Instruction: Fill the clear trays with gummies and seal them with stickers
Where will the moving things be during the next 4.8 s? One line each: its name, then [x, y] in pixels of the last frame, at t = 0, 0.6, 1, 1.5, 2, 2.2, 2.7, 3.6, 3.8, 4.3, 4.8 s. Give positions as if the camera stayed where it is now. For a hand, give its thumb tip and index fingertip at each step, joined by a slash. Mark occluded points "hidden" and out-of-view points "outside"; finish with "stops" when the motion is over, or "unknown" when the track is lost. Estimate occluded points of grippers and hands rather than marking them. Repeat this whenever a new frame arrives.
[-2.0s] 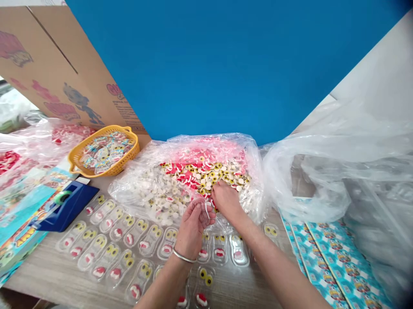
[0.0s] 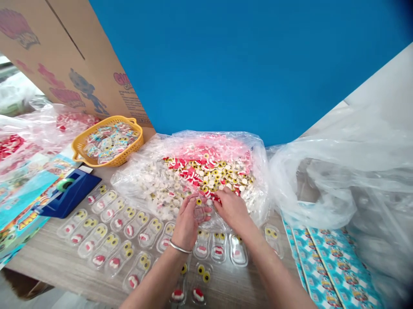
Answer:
clear plastic tray: [203, 212] [207, 208] [229, 228] [239, 234] [237, 237] [235, 233] [261, 250] [273, 272] [267, 282] [227, 289] [217, 286]
yellow eyes gummy: [201, 203] [202, 201] [235, 222] [250, 230] [249, 231] [246, 226] [278, 248] [292, 280] [284, 290] [236, 299] hidden
red and white mouth gummy: [216, 198] [212, 203] [240, 242] [264, 259] [259, 258] [256, 251] [297, 284] outside outside hidden hidden
clear plastic lid: hidden hidden hidden hidden hidden hidden [311, 194] [271, 269] [263, 278] [224, 285] [221, 285]
left hand: [198, 198]/[199, 195] [198, 198]/[204, 195] [236, 224]/[235, 213] [247, 227]/[249, 219] [254, 233]/[242, 214] [252, 230]/[238, 210] [275, 245]/[269, 234] [296, 287]/[292, 267] [267, 271]/[260, 244] outside [224, 298]/[237, 292]
right hand: [217, 200]/[216, 200] [218, 201]/[215, 202] [234, 242]/[231, 236] [350, 261]/[338, 257] [306, 169]/[307, 160] [303, 169]/[302, 164] [319, 203]/[326, 196] [289, 297]/[288, 280] [286, 306]/[281, 291] [232, 298]/[230, 293] [308, 285]/[303, 272]

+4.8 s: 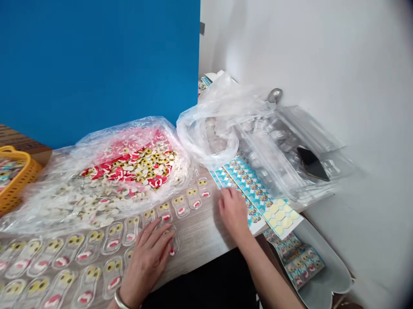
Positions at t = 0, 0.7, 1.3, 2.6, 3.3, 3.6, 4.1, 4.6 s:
clear plastic tray: hidden [163, 203] [139, 192] [137, 196] [138, 198] [139, 199] [145, 198] [172, 198]
yellow eyes gummy: hidden hidden hidden [147, 177] [142, 191] [137, 191] [143, 188] [171, 191]
red and white mouth gummy: hidden hidden hidden hidden hidden hidden [150, 193] [173, 203]
left hand: [170, 245]/[176, 234] [161, 197]/[159, 188] [129, 189]/[138, 181] [130, 188]/[138, 182] unknown
right hand: [221, 199]/[219, 194] [167, 204]/[162, 201] [158, 169]/[159, 169] [149, 179]/[148, 183] [147, 187]/[146, 191] [156, 173]/[158, 173] [153, 194]/[148, 190] [179, 203]/[172, 204]

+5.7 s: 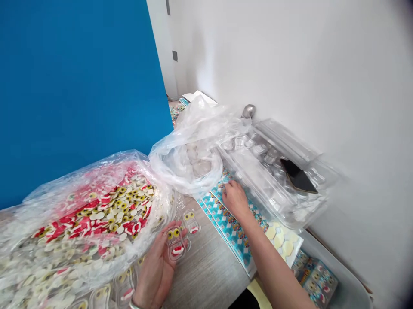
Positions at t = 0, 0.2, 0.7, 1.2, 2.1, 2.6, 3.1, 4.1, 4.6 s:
clear plastic tray: [176, 242] [176, 241] [171, 243] [175, 241] [190, 266] [189, 270] [171, 289] [177, 290] [177, 290]
yellow eyes gummy: [174, 233] [173, 232] [167, 234] [167, 236] [181, 266] [181, 277] hidden hidden hidden
red and white mouth gummy: [177, 251] [178, 249] [173, 251] [174, 252] hidden hidden hidden hidden [176, 305]
clear plastic lid: hidden hidden [199, 171] [202, 198] [184, 271] [183, 281] [165, 299] outside outside
left hand: [171, 232]/[175, 223] [169, 230]/[174, 222] [163, 232]/[168, 224] [157, 229]/[172, 228] [194, 284]/[187, 234] [181, 291]/[174, 249] outside [173, 307]/[180, 292] [123, 253]/[141, 234]
right hand: [226, 190]/[223, 187] [212, 178]/[211, 175] [204, 172]/[205, 172] [205, 187]/[204, 190] [188, 252]/[185, 255] [188, 271]/[189, 276] [175, 282]/[174, 283] [226, 197]/[223, 195] [140, 261]/[128, 261]

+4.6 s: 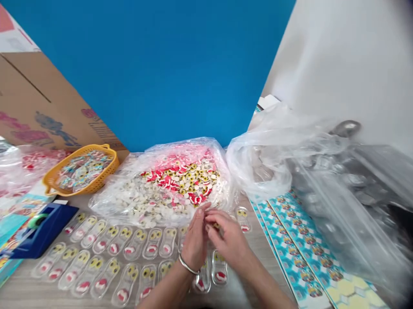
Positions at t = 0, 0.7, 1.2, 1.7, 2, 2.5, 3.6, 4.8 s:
clear plastic tray: [210, 225] [179, 212] [178, 207] [183, 213] [185, 212] [184, 211] [172, 206] [174, 209]
yellow eyes gummy: hidden hidden [192, 184] [182, 195] [183, 196] [184, 203] [170, 202] [173, 206]
red and white mouth gummy: hidden hidden hidden hidden hidden hidden [187, 169] [192, 188]
left hand: [202, 211]/[211, 204] [172, 198]/[181, 197] [170, 195]/[179, 194] [181, 198]/[188, 198] [183, 198]/[188, 198] [184, 200]/[187, 198] [170, 199]/[173, 196] [183, 203]/[181, 199]
right hand: [213, 224]/[205, 219] [204, 180]/[201, 180] [193, 185]/[192, 185] [187, 204]/[183, 206] [191, 200]/[190, 200] [196, 194]/[193, 194] [184, 172]/[185, 170] [196, 191]/[193, 188]

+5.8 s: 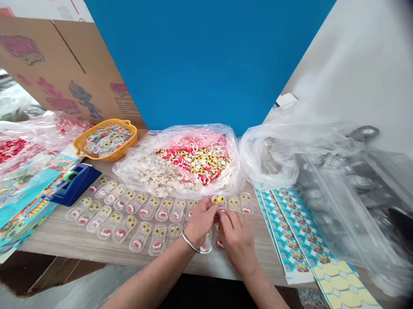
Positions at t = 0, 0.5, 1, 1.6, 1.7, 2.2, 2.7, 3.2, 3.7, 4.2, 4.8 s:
clear plastic tray: [219, 206] [230, 219] [234, 211] [230, 206] [236, 207] [249, 219] [247, 221] [247, 220] [249, 223] [247, 224] [244, 236]
yellow eyes gummy: [218, 200] [232, 212] [236, 204] [231, 199] [236, 199] [250, 212] [248, 213] [249, 213] [251, 215] [249, 216] [245, 228]
red and white mouth gummy: [219, 211] [230, 229] [239, 218] [234, 212] [240, 212] [255, 229] [253, 229] [253, 229] [253, 231] [249, 233] [245, 245]
clear plastic lid: hidden hidden hidden [275, 170] [276, 184] [253, 218] [267, 222] [259, 220] [253, 223] [249, 224] [245, 236]
left hand: [223, 203]/[222, 200] [239, 218]/[237, 211] [242, 204]/[239, 202] [236, 198]/[234, 196] [238, 197]/[237, 196] [256, 217]/[253, 210] [258, 219]/[252, 211] [259, 220]/[252, 211] [254, 214]/[255, 212] [259, 221]/[253, 216] [235, 207]/[232, 198]
right hand: [222, 221]/[217, 214] [238, 230]/[231, 226] [275, 181]/[270, 177] [284, 170]/[280, 173] [283, 180]/[279, 185] [263, 223]/[262, 222] [272, 231]/[275, 226] [264, 233]/[266, 226] [264, 228]/[261, 224] [258, 229]/[256, 225] [250, 237]/[248, 238]

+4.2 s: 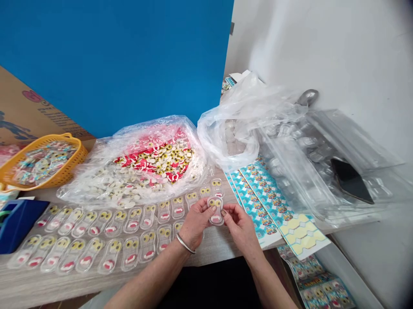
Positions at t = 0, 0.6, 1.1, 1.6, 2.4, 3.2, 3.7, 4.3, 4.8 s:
clear plastic tray: [216, 210] [218, 221] [214, 219] stops
clear plastic tray: hidden hidden hidden hidden [190, 186] [151, 184] [151, 183] [154, 183] [156, 188]
yellow eyes gummy: [215, 203] [217, 214] [214, 216] [212, 216] stops
red and white mouth gummy: [216, 219] [219, 229] hidden hidden [206, 225] hidden hidden hidden hidden
clear plastic lid: [216, 210] [218, 221] [214, 219] [213, 224] [213, 224] hidden hidden hidden hidden
left hand: [220, 206]/[218, 201] [197, 199]/[194, 191] [213, 229]/[215, 225] [212, 225]/[217, 218] [186, 183]/[189, 173] [146, 178]/[149, 176] [147, 176]/[152, 174] [153, 176]/[155, 175] [154, 180]/[157, 175]
right hand: [222, 213]/[222, 209] [221, 221]/[220, 223] [218, 223]/[217, 216] [246, 189]/[245, 186] [194, 186]/[186, 186] [167, 159]/[165, 156] [169, 160]/[169, 160] [171, 168]/[168, 168] [161, 183]/[156, 182]

